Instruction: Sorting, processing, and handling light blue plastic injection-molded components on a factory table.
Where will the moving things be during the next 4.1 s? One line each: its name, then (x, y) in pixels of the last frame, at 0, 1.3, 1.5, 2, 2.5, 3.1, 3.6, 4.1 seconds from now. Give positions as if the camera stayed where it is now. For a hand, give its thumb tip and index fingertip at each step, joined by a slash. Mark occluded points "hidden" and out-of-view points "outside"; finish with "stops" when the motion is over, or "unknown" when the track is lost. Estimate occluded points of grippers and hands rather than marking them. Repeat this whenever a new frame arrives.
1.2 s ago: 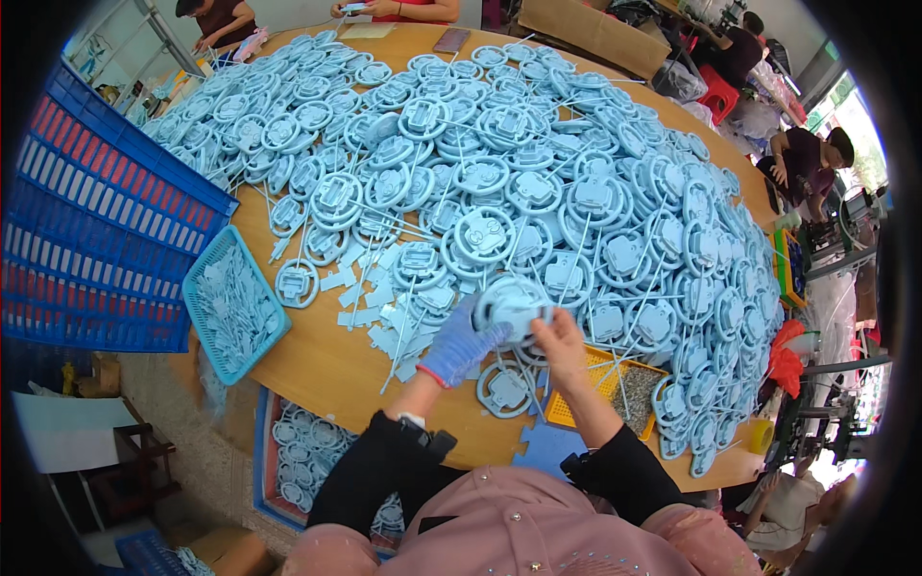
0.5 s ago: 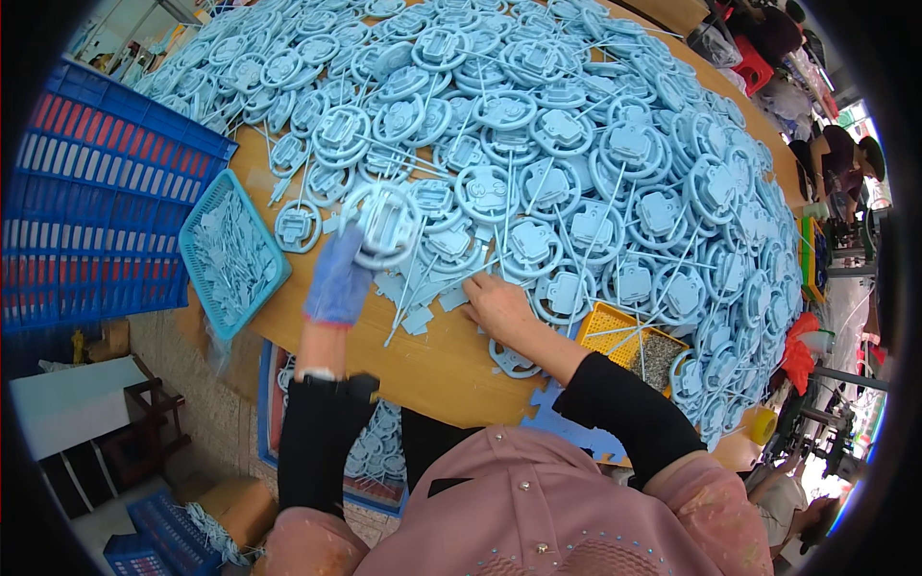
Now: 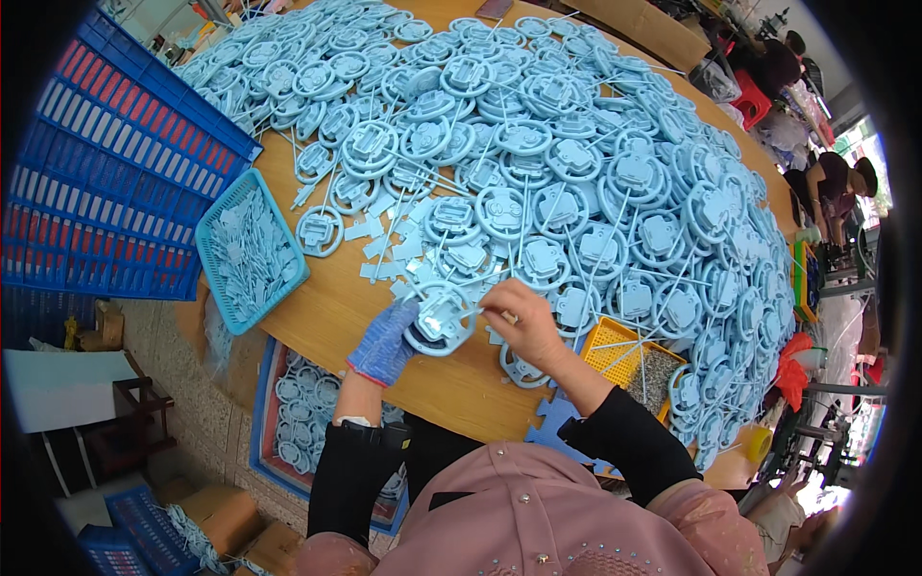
light blue plastic ring component: (438, 317) (744, 240) stops
light blue plastic ring with stem: (451, 219) (451, 219) (446, 224) (435, 234) (476, 273) (428, 348) (450, 349) (463, 336)
light blue plastic ring with stem: (503, 212) (503, 212) (503, 212) (517, 190) (577, 212) stops
left hand: (413, 302)/(426, 294) (448, 224)/(438, 186) (474, 226)/(457, 180) (449, 250)/(431, 200) (474, 291)/(484, 222) (407, 336)/(407, 324) (435, 349)/(432, 318) (460, 342)/(446, 299)
right hand: (490, 315)/(488, 304) (670, 268)/(659, 255) (500, 281)/(499, 255) (530, 214)/(532, 194) (596, 231)/(568, 236) (480, 351)/(486, 322) (493, 332)/(497, 323) (491, 339)/(495, 312)

